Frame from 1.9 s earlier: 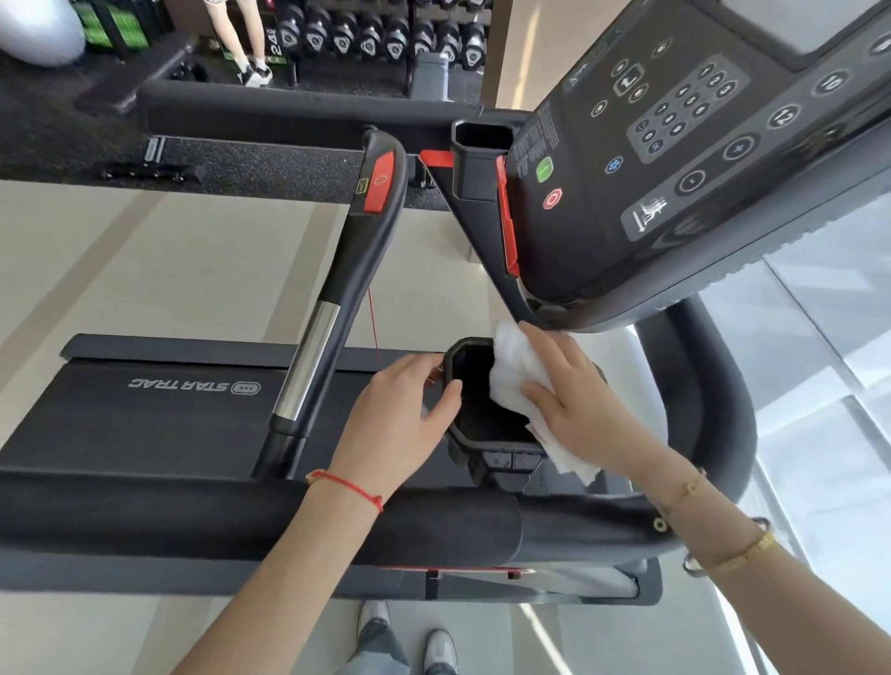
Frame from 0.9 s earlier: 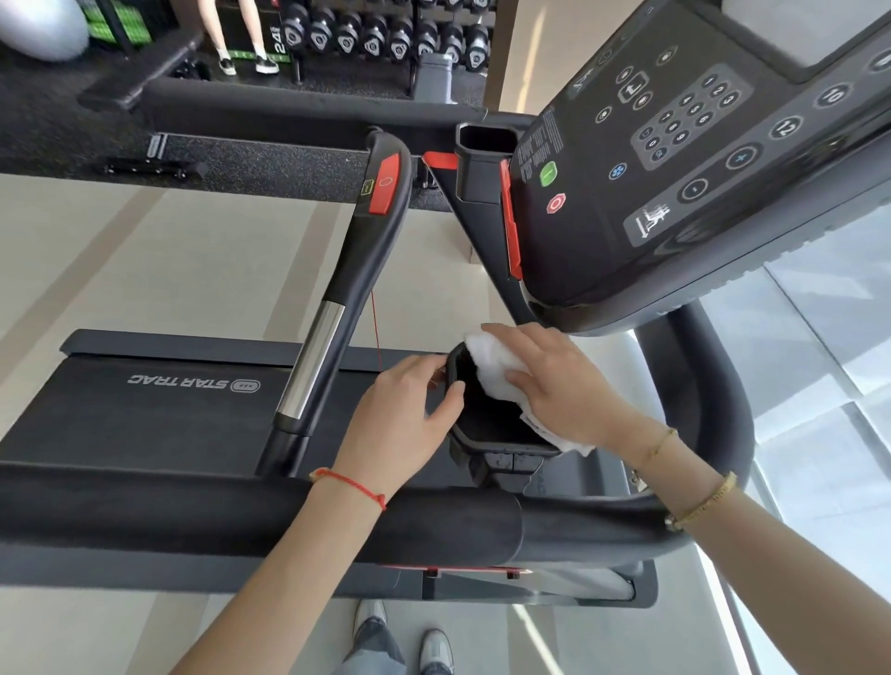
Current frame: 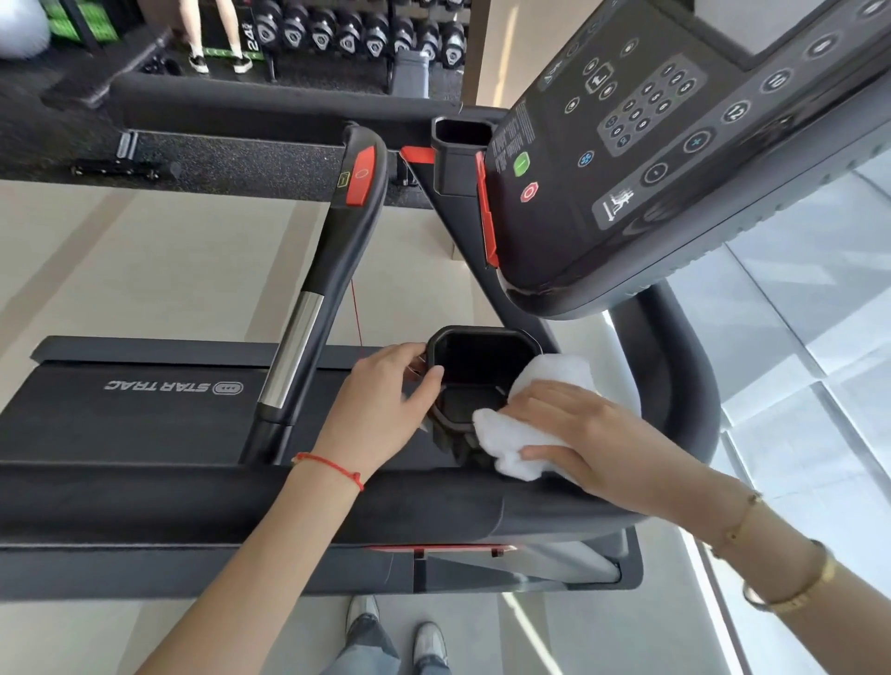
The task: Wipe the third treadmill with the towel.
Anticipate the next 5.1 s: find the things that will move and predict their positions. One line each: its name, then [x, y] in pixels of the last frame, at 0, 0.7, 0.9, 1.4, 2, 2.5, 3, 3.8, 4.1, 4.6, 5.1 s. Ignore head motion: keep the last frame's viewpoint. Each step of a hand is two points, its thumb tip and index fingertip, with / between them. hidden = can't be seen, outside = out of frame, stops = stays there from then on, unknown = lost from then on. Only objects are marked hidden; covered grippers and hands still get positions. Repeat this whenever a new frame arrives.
white towel: [518, 434] [450, 342] [467, 355] [480, 355] [516, 378] [509, 370] [462, 355] [513, 375] [512, 372] [452, 360] [506, 365]
left hand: [437, 367]/[441, 353] [438, 369]/[436, 372] [439, 368]/[440, 350] [439, 367]/[440, 348] [439, 366]/[442, 355] stops
right hand: [517, 440]/[503, 421] [458, 330]/[448, 302] [479, 346]/[464, 310] [489, 346]/[470, 306] [516, 373]/[529, 349] [509, 375]/[516, 320] [476, 350]/[446, 311] [514, 382]/[538, 326] [517, 376]/[531, 336] [458, 348]/[426, 314] [516, 369]/[524, 310]

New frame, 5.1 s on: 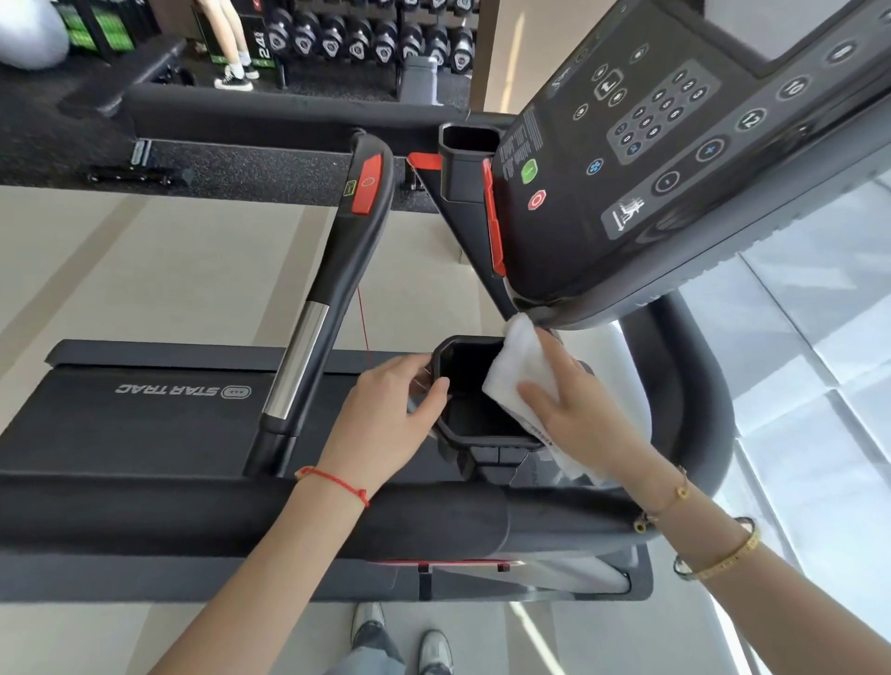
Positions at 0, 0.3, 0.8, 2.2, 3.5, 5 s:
white towel: [512, 376] [534, 404] [512, 448] [462, 364] [473, 435] [318, 521]
left hand: [444, 379]/[447, 366] [432, 373]/[444, 362] [426, 373]/[439, 357] [440, 380]/[442, 359] [439, 382]/[441, 353] [184, 529]/[193, 491]
right hand: [523, 380]/[532, 320] [548, 411]/[531, 353] [522, 460]/[497, 426] [473, 352]/[456, 320] [474, 446]/[459, 413] [309, 551]/[318, 474]

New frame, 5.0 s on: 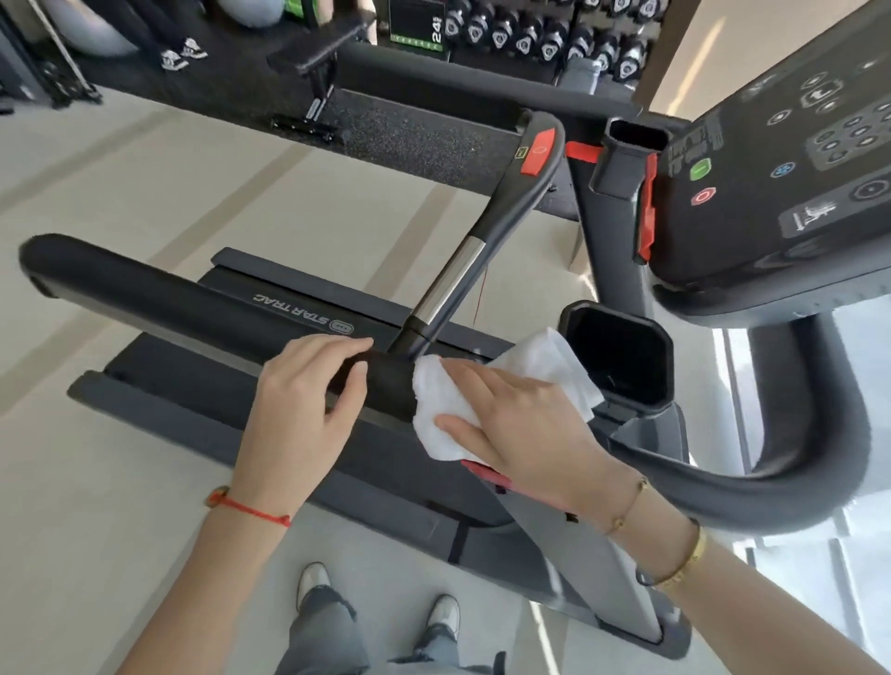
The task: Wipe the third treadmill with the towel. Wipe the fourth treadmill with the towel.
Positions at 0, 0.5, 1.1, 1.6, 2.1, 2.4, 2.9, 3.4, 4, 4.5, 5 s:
white towel: [448, 404] [107, 326] outside outside outside outside outside [39, 2] outside outside [319, 4]
left hand: [357, 370]/[366, 348] outside outside outside outside outside outside outside outside outside outside
right hand: [442, 417]/[452, 372] [111, 317]/[126, 301] outside outside outside outside outside outside/[48, 0] outside outside outside/[320, 7]

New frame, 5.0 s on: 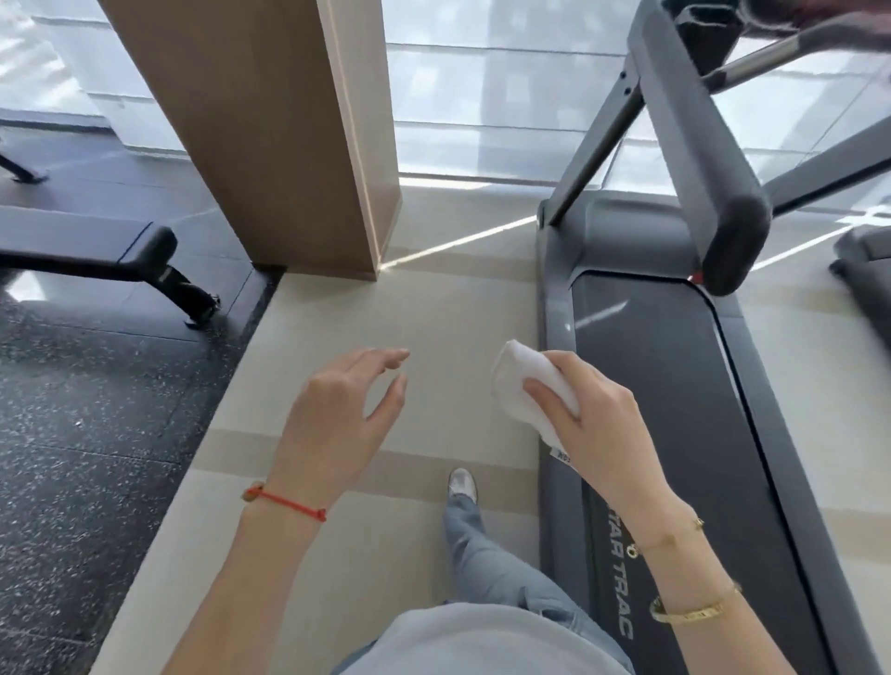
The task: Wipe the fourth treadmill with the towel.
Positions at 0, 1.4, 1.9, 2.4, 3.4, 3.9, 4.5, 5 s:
white towel: [519, 383] [743, 43] [732, 154] [734, 174] [752, 245] [752, 215] [714, 158] [681, 86]
left hand: [399, 379]/[405, 355] [690, 73]/[711, 70] [709, 112]/[728, 116] [722, 124]/[734, 133] [737, 158]/[740, 169] [737, 159]/[744, 170] [716, 106]/[729, 110] [690, 46]/[696, 63]
right hand: [534, 384]/[536, 373] [746, 37]/[775, 38] [741, 142]/[770, 159] [751, 160]/[753, 192] [783, 231]/[764, 247] [782, 204]/[755, 229] [715, 142]/[744, 162] [681, 74]/[707, 84]

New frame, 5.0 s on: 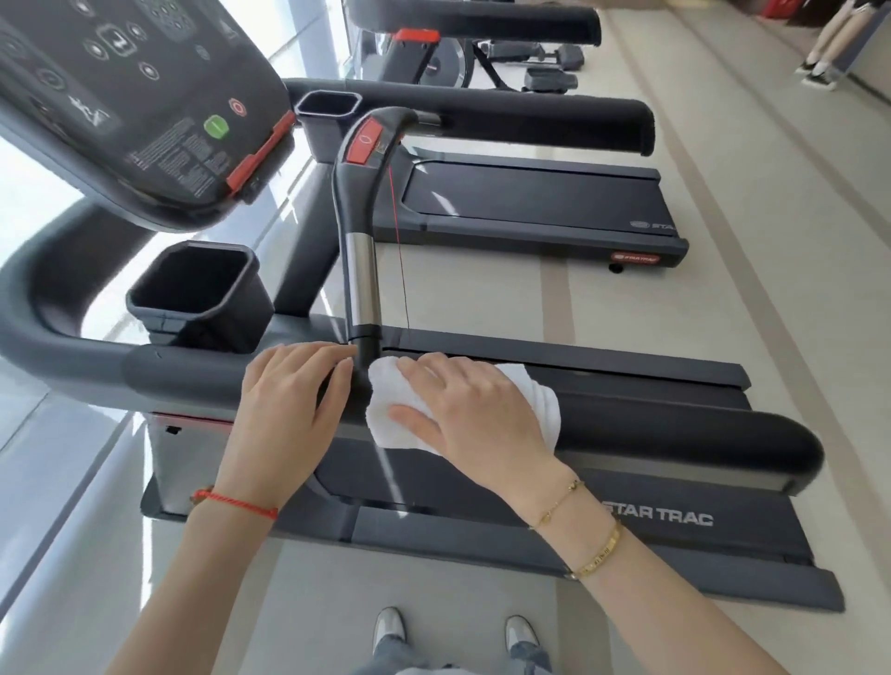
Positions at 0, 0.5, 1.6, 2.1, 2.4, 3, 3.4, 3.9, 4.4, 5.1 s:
white towel: [406, 401] [360, 389] [405, 388] [404, 391] [526, 401] [698, 423] [763, 420] [785, 431] [775, 428] [770, 431]
left hand: [342, 366]/[352, 358] [317, 374]/[335, 367] [318, 369]/[336, 363] [356, 368]/[371, 358] [462, 379]/[471, 364] [639, 403]/[638, 399] [692, 410]/[680, 413] stops
right hand: [400, 399]/[410, 360] [353, 383]/[373, 356] [409, 379]/[430, 376] [406, 391]/[427, 369] [541, 383]/[558, 399] [717, 416]/[706, 407] [794, 400]/[761, 423] [808, 412]/[768, 409] [795, 399]/[760, 412] [798, 420]/[772, 422]

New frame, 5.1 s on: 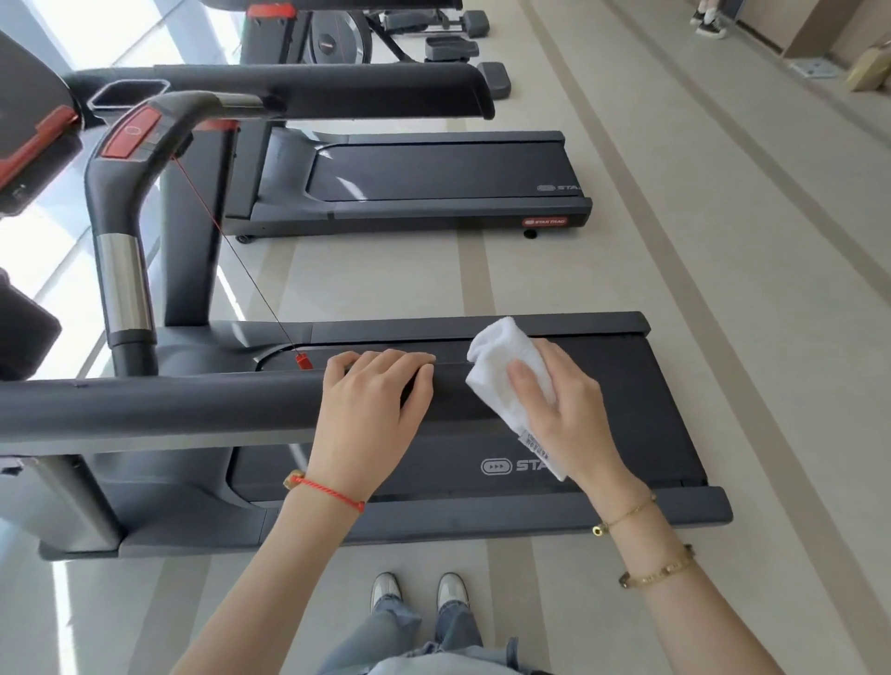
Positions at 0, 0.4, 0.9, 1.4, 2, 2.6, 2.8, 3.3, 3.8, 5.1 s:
white towel: [501, 373] [414, 385] [213, 394] outside outside outside outside outside outside outside
left hand: [419, 365]/[430, 368] [346, 370]/[355, 364] [143, 388]/[162, 373] outside outside outside outside outside outside outside
right hand: [516, 358]/[510, 364] [414, 375]/[430, 350] [203, 390]/[237, 353] outside outside outside outside outside outside outside

